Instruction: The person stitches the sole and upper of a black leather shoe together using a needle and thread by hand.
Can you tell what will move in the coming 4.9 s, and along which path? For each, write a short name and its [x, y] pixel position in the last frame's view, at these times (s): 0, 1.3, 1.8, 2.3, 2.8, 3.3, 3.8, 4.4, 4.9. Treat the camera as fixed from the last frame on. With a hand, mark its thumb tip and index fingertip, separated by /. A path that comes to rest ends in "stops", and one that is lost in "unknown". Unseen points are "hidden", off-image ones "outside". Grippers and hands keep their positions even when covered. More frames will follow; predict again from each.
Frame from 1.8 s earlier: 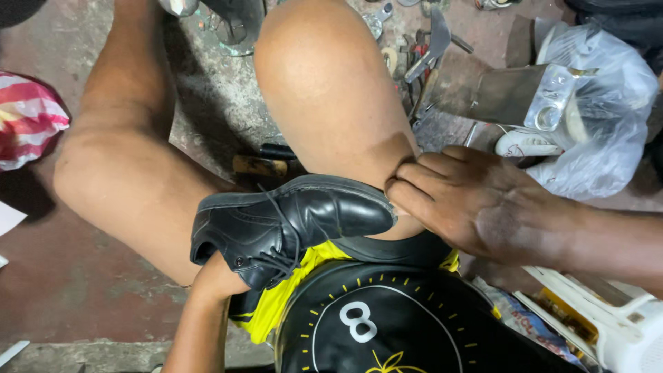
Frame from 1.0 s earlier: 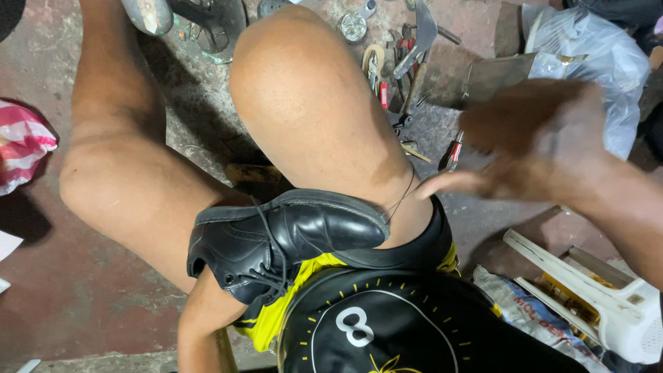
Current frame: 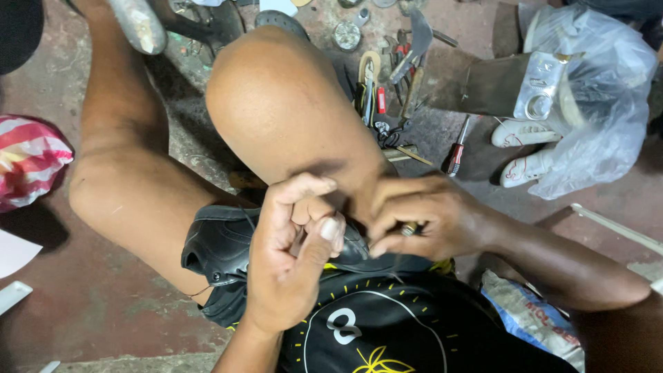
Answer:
black leather lace-up shoe: [240, 243] [254, 243] [282, 255] [292, 247] [290, 249] [275, 253] [278, 256] [284, 250] [280, 253]
stitching awl with brass-colored handle: [410, 228] hidden [437, 242] [418, 220] [416, 224] [396, 244] [394, 241] [396, 241] [385, 252]
black stitching thread: [363, 240] [392, 204] [385, 221] [393, 206] [399, 194] [403, 185] [213, 291] [301, 245] [410, 189]
left hand: [330, 224]/[322, 188] [407, 270]/[361, 145] [183, 298]/[161, 284] [244, 296]/[212, 295] [223, 312]/[220, 319] [234, 292]/[214, 299] [124, 311]/[124, 326] [242, 292]/[250, 266] [234, 288]/[237, 282]
right hand: [376, 258]/[369, 232] [451, 246]/[429, 221] [426, 277]/[412, 207] [382, 249]/[386, 200] [378, 250]/[381, 198] [359, 267]/[362, 226] [362, 260]/[366, 222] [364, 261]/[366, 225] [353, 273]/[352, 234]

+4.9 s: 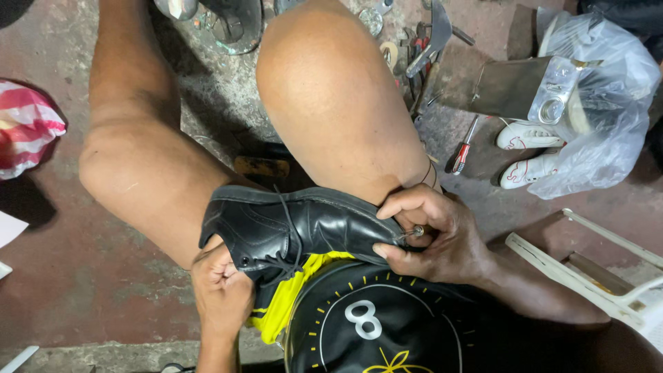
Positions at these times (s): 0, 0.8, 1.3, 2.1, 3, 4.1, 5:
black leather lace-up shoe: [297, 228] [297, 225] [298, 228] [289, 234] [285, 235] [289, 238] [294, 239]
stitching awl with brass-colored handle: [416, 231] [415, 221] [418, 216] hidden [393, 251] [395, 236] [397, 223]
black stitching thread: [431, 172] [426, 167] [425, 182] [421, 214] [420, 195] stops
left hand: [245, 262]/[250, 256] [272, 261]/[275, 240] [238, 299]/[265, 237] [294, 246]/[284, 178] [313, 296]/[315, 236] [368, 249]/[362, 238] [303, 305]/[286, 264]
right hand: [379, 251]/[384, 210] [379, 258]/[375, 197] [381, 253]/[374, 198] [434, 221]/[422, 195] [437, 271]/[400, 244] [427, 272]/[399, 237] [414, 231]/[410, 221]

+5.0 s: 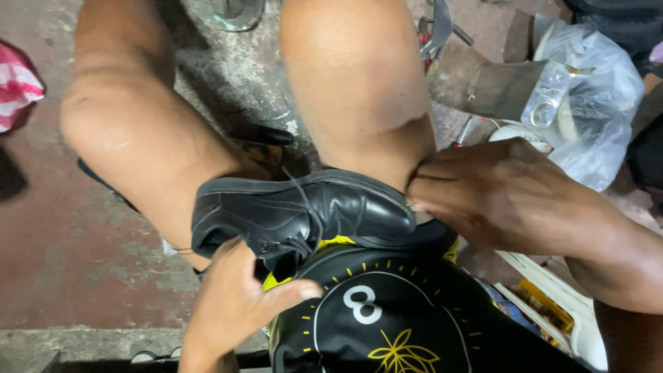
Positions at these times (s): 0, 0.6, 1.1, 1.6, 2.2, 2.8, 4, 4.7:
black leather lace-up shoe: [300, 216] [310, 210] [348, 168] [335, 166] [322, 203] [300, 203] [310, 208] [308, 210]
stitching awl with brass-colored handle: [413, 204] [480, 199] hidden hidden hidden hidden hidden [436, 209]
black stitching thread: [181, 251] [192, 259] [201, 265] [237, 226] [205, 246] [198, 246] [200, 239] [200, 239]
left hand: [307, 282]/[292, 240] [260, 264]/[223, 233] [256, 267]/[261, 267] [335, 202]/[336, 187] [316, 225]/[323, 202] [307, 234]/[317, 206] [302, 248]/[315, 221] [301, 251]/[314, 222]
right hand: [431, 213]/[427, 203] [322, 293]/[274, 272] [372, 230]/[345, 218] [355, 219]/[342, 215] [445, 209]/[429, 189] [440, 228]/[403, 198] [436, 225]/[437, 216] [440, 226]/[447, 211]

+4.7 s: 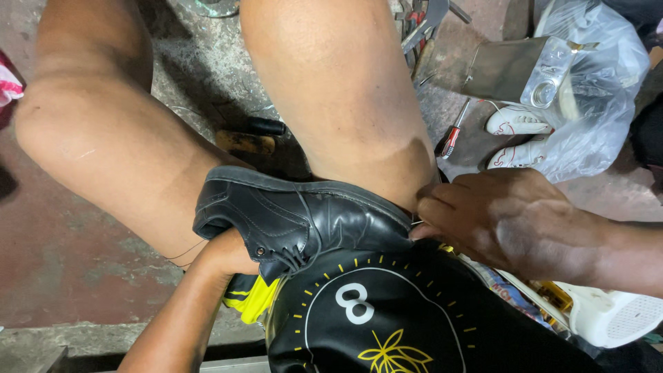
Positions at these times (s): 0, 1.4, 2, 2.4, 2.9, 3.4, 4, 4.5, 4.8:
black leather lace-up shoe: [297, 218] [295, 218] [288, 218] [287, 218] [291, 217] [288, 220] [294, 207] [283, 200] [293, 205]
stitching awl with brass-colored handle: [422, 221] hidden hidden hidden [436, 207] [498, 159] [484, 196] [467, 204] [490, 194]
black stitching thread: [184, 255] [182, 255] [180, 254] [182, 252] [177, 250] [426, 194] [449, 190] [422, 217] [442, 207]
left hand: [291, 261]/[304, 230] [292, 263]/[307, 232] [289, 259]/[305, 226] [289, 254]/[300, 219] [284, 253]/[293, 215] [261, 258]/[272, 229] [435, 229]/[434, 218] [385, 225]/[387, 169] [408, 237]/[424, 185]
right hand: [428, 236]/[436, 218] [443, 256]/[428, 223] [422, 250]/[408, 229] [437, 246]/[417, 222] [425, 227]/[460, 204] [455, 201]/[508, 159] [448, 249]/[477, 199] [440, 226]/[443, 224] [467, 221]/[468, 222]

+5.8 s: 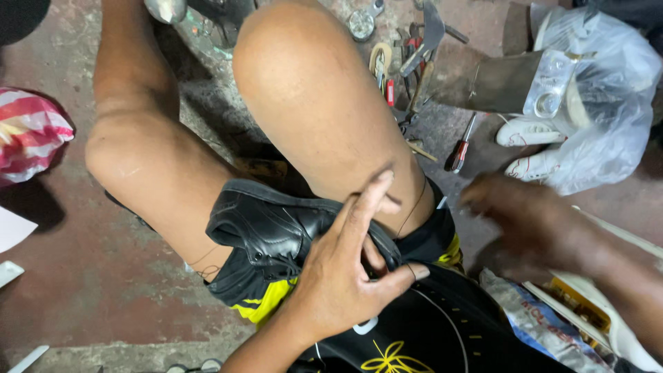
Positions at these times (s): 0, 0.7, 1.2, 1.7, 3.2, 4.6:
black leather lace-up shoe: [292, 230] [298, 232] [319, 224] [292, 231] [287, 236] [287, 227]
stitching awl with brass-colored handle: hidden [433, 237] [449, 214] [420, 227] hidden [416, 217]
black stitching thread: [414, 207] [401, 224] [187, 259] hidden [406, 210] [411, 175]
left hand: [419, 274]/[383, 165] [228, 277]/[204, 254] [230, 274]/[231, 274] [238, 278]/[206, 298] [266, 256]/[268, 247] [177, 269]/[138, 255]
right hand: [488, 219]/[466, 197] [402, 280]/[397, 211] [409, 246]/[410, 197] [382, 252]/[381, 212] [408, 293]/[381, 202] [420, 202]/[402, 230]

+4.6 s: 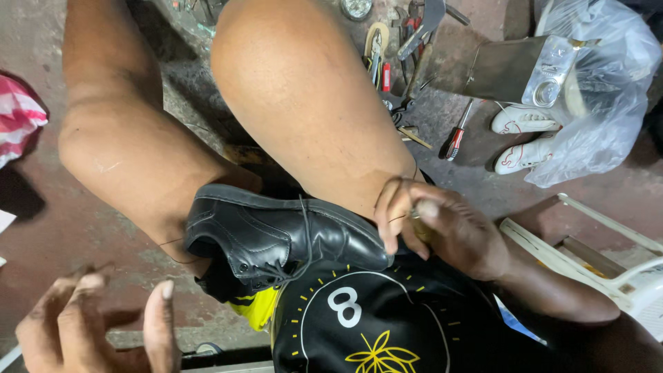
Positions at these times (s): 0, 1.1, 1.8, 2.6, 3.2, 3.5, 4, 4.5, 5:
black leather lace-up shoe: [285, 236] [270, 225] [263, 230] [250, 235] [252, 258] [273, 251] [281, 242] [292, 231] [284, 236]
stitching awl with brass-colored handle: [417, 220] [383, 250] [378, 240] [400, 243] [421, 246] stops
black stitching thread: [412, 176] [412, 197] [412, 197] [412, 197] [161, 266] [191, 250] [181, 247] [173, 251] [160, 273]
left hand: [169, 284]/[126, 272] [363, 264]/[357, 225] [368, 271]/[357, 227] [365, 268]/[349, 222] [239, 281]/[194, 264] [181, 289]/[161, 287] [223, 278]/[220, 273] [271, 268]/[269, 260] [246, 283]/[254, 279]
right hand: [423, 205]/[404, 232] [426, 268]/[386, 242] [421, 262]/[383, 235] [387, 261]/[380, 243] [321, 317]/[246, 313] [316, 315]/[286, 300] [341, 290]/[306, 288] [331, 293]/[306, 288] [319, 307]/[301, 298]

